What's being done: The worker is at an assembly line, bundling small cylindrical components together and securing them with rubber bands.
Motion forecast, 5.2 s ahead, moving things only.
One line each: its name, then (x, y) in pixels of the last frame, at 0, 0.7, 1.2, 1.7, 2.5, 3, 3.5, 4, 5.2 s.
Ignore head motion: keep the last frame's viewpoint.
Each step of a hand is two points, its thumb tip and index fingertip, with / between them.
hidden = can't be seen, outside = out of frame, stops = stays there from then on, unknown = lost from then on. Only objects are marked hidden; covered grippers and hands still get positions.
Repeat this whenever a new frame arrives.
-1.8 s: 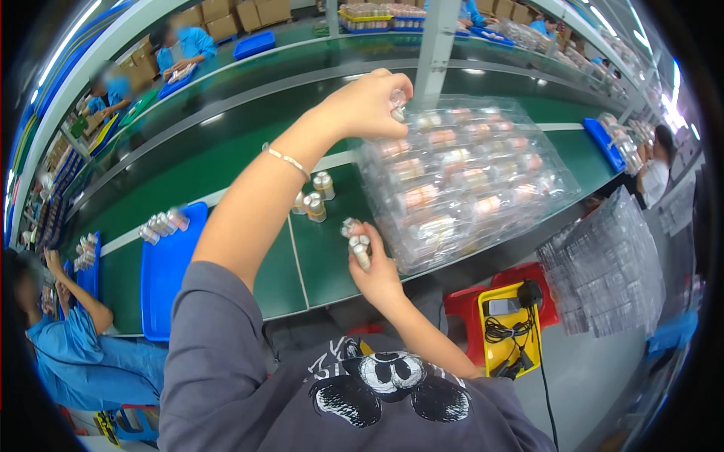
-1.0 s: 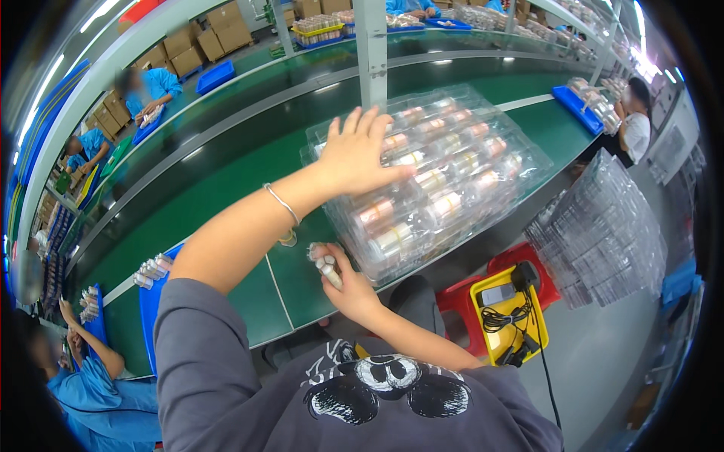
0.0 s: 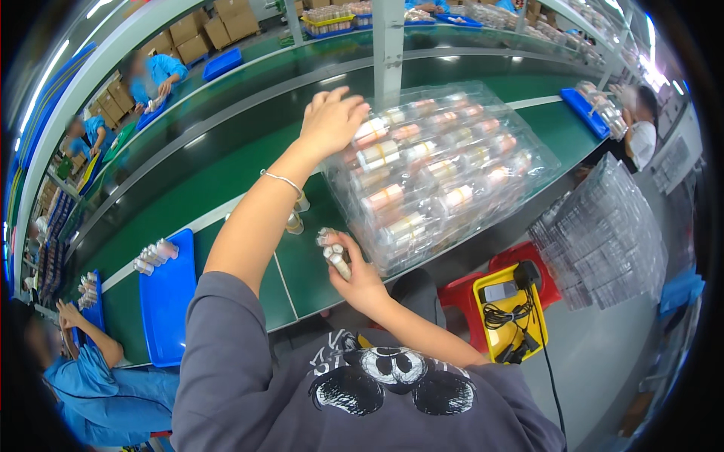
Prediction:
knife with a cream wrapped handle: (340, 266) (344, 264) (342, 273) (340, 284) hidden hidden hidden (355, 290) (359, 292)
banded bundle of small cylinders: (327, 237) (346, 237) (338, 244) (302, 256) hidden hidden hidden (389, 187) (389, 187)
banded bundle of small cylinders: (334, 252) (336, 250) (336, 259) (302, 271) hidden hidden hidden (408, 217) (408, 217)
left hand: (361, 111)/(354, 97) (352, 165)/(349, 137) (349, 273)/(337, 230) (326, 269)/(309, 245) (456, 212)/(427, 156) (450, 236)/(437, 187) (440, 206)/(432, 169) (375, 119)/(380, 105) (260, 266)/(251, 251)
right hand: (332, 273)/(344, 233) (333, 267)/(358, 232) (332, 280)/(350, 243) (331, 287)/(325, 256) (342, 291)/(332, 278) (341, 297)/(337, 276) (345, 295)/(338, 284) stops

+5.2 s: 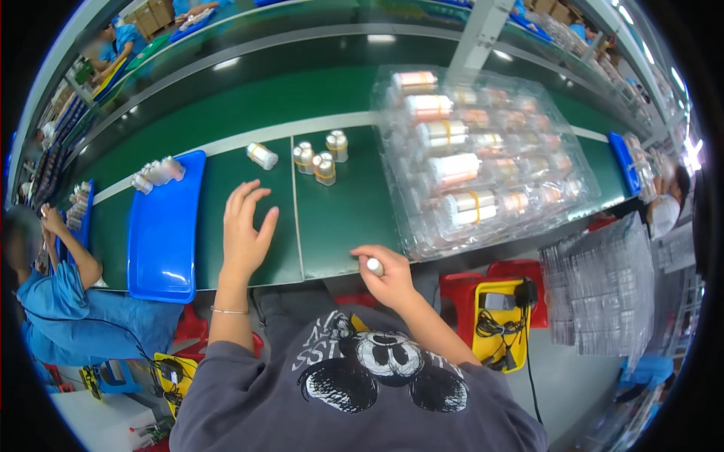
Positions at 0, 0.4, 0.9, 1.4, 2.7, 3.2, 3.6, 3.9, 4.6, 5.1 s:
knife with a cream wrapped handle: (374, 267) (383, 264) (394, 258) (394, 263) (357, 251) (361, 265) (368, 260) (368, 269) (391, 259) (377, 242)
banded bundle of small cylinders: (325, 169) (325, 169) (327, 171) (322, 238) (340, 248) (342, 252) (338, 252) (344, 254) (334, 251) (335, 256)
left hand: (274, 213)/(268, 194) (324, 193)/(297, 152) (339, 182)/(326, 156) (334, 250)/(321, 225) (346, 264)/(336, 232) (347, 264)/(332, 244) (344, 269)/(334, 235) (348, 267)/(334, 247) (330, 256)/(332, 234) (290, 241)/(306, 215)
right hand: (361, 266)/(356, 251) (367, 259)/(363, 251) (374, 252)/(369, 246) (373, 256)/(367, 250) (341, 240)/(333, 241) (358, 247)/(348, 244) (370, 239)/(358, 236) (376, 248)/(364, 242) (409, 220)/(391, 209) (345, 250)/(349, 233)

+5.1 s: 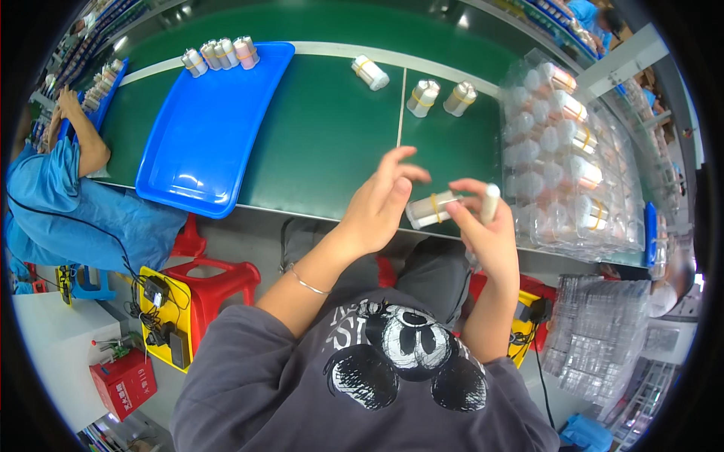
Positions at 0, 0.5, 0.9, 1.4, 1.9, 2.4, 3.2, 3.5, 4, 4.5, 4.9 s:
knife with a cream wrapped handle: (486, 211) (498, 215) (527, 234) (507, 224) (514, 227) (510, 230) (498, 231) (523, 210) (495, 211) (485, 209) (533, 250)
banded bundle of small cylinders: (433, 209) (488, 189) (491, 184) stops
banded bundle of small cylinders: (423, 98) (425, 95) (430, 200) (431, 201) (431, 203) (429, 206) (431, 210) (421, 205) (437, 204) (474, 181) (474, 182)
banded bundle of small cylinders: (459, 98) (459, 98) (459, 98) (459, 98) (459, 98) (459, 98) (459, 98) (459, 98) (459, 98) (463, 96) (434, 189)
left hand: (406, 174)/(412, 153) (433, 112)/(432, 79) (437, 217)/(436, 183) (432, 219)/(439, 182) (433, 220)/(432, 189) (428, 231)/(437, 197) (429, 222)/(425, 197) (425, 203)/(425, 195) (376, 155)/(420, 156) (468, 110)/(463, 70) (440, 207)/(451, 173)
right hand: (451, 207)/(455, 190) (487, 208)/(497, 173) (550, 210)/(551, 183) (492, 199)/(490, 174) (528, 204)/(526, 176) (515, 202)/(510, 186) (494, 201)/(489, 190) (505, 189)/(493, 168) (452, 213)/(456, 192) (479, 205)/(485, 161) (533, 222)/(541, 194)

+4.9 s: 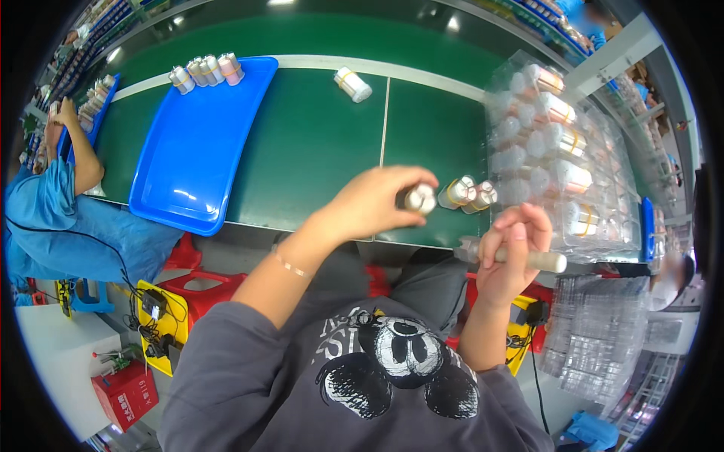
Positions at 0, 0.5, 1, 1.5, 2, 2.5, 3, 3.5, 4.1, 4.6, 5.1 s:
knife with a cream wrapped handle: (517, 258) (489, 249) (496, 245) (487, 250) (494, 250) (481, 254) (496, 243) (442, 210) (437, 218) (491, 249) (477, 239)
banded bundle of small cylinders: (416, 199) (411, 220) (412, 219) (414, 220) (409, 220) (411, 222) (405, 219) (391, 222) (429, 190) stops
banded bundle of small cylinders: (353, 85) (353, 85) (353, 85) (353, 85) (353, 85) (353, 85) (353, 85) (353, 85) (347, 74) (387, 203) (401, 217)
left hand: (423, 217)/(433, 183) (412, 241)/(421, 207) (417, 245)/(422, 206) (415, 235)/(407, 210) (413, 244)/(416, 208) (413, 238)/(407, 208) (421, 248)/(415, 205) (354, 173)/(410, 177) (372, 82)/(336, 65) (392, 220)/(396, 182) (394, 234)/(411, 204)
right hand: (516, 229)/(524, 200) (493, 231)/(497, 192) (508, 221)/(513, 186) (477, 223)/(481, 206) (504, 223)/(502, 220) (479, 228)/(479, 229) (513, 215)/(508, 205) (406, 209)/(408, 198) (441, 217)/(432, 178) (477, 218)/(483, 193) (461, 224)/(464, 189)

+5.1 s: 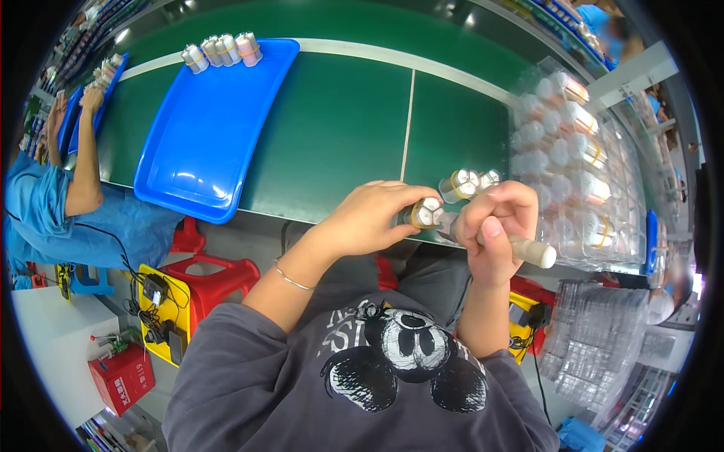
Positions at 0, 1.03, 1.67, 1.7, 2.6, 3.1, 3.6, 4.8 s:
knife with a cream wrapped handle: (506, 244) (494, 240) (502, 255) (499, 253) (455, 205) (504, 254) (499, 250) (489, 267)
banded bundle of small cylinders: (423, 214) (422, 211) (422, 212) (423, 213) (402, 223) (460, 227) (479, 210) (482, 210)
group of banded cylinder bundles: (222, 52) (222, 52) (222, 52) (222, 52) (222, 52) (222, 52) (222, 52) (242, 50)
left hand: (414, 230)/(434, 201) (418, 227)/(426, 196) (422, 228)/(417, 201) (423, 228)/(417, 202) (368, 185)/(420, 174) (336, 174)/(367, 142) (377, 186)/(373, 162) (257, 61)/(246, 42)
right hand: (491, 229)/(496, 193) (475, 211)/(478, 199) (495, 224)/(498, 217) (488, 223)/(492, 216) (425, 206)/(428, 192) (475, 247)/(480, 225) (485, 228)/(502, 207) (472, 244)/(487, 226)

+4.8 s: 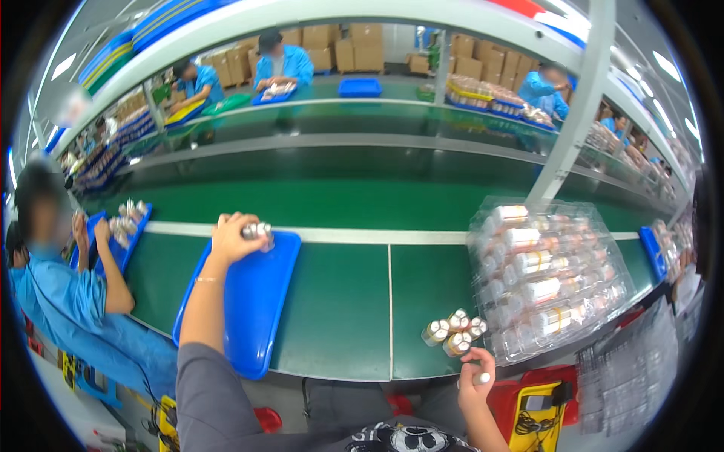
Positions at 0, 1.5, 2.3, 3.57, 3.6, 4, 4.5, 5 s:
knife with a cream wrapped handle: (482, 379) (472, 383) (466, 380) (480, 380) (479, 376) (443, 363) (425, 353) (428, 364)
group of banded cylinder bundles: (253, 233) (253, 233) (364, 265) (359, 267) stops
banded bundle of small cylinders: hidden hidden hidden (369, 341) (372, 343) (391, 354) (388, 352) (385, 356)
left hand: (267, 244)/(256, 225) (261, 235)/(250, 222) (372, 284)/(363, 241) (377, 349)/(370, 326) (380, 354)/(374, 329) (396, 367)/(393, 341) (393, 367)/(390, 341) (392, 364)/(386, 351)
right hand: (464, 366)/(473, 348) (458, 368)/(468, 350) (454, 367)/(464, 349) (480, 362)/(485, 342) (482, 357)/(486, 334) (444, 345)/(448, 316) (408, 341)/(403, 325) (420, 347)/(420, 329)

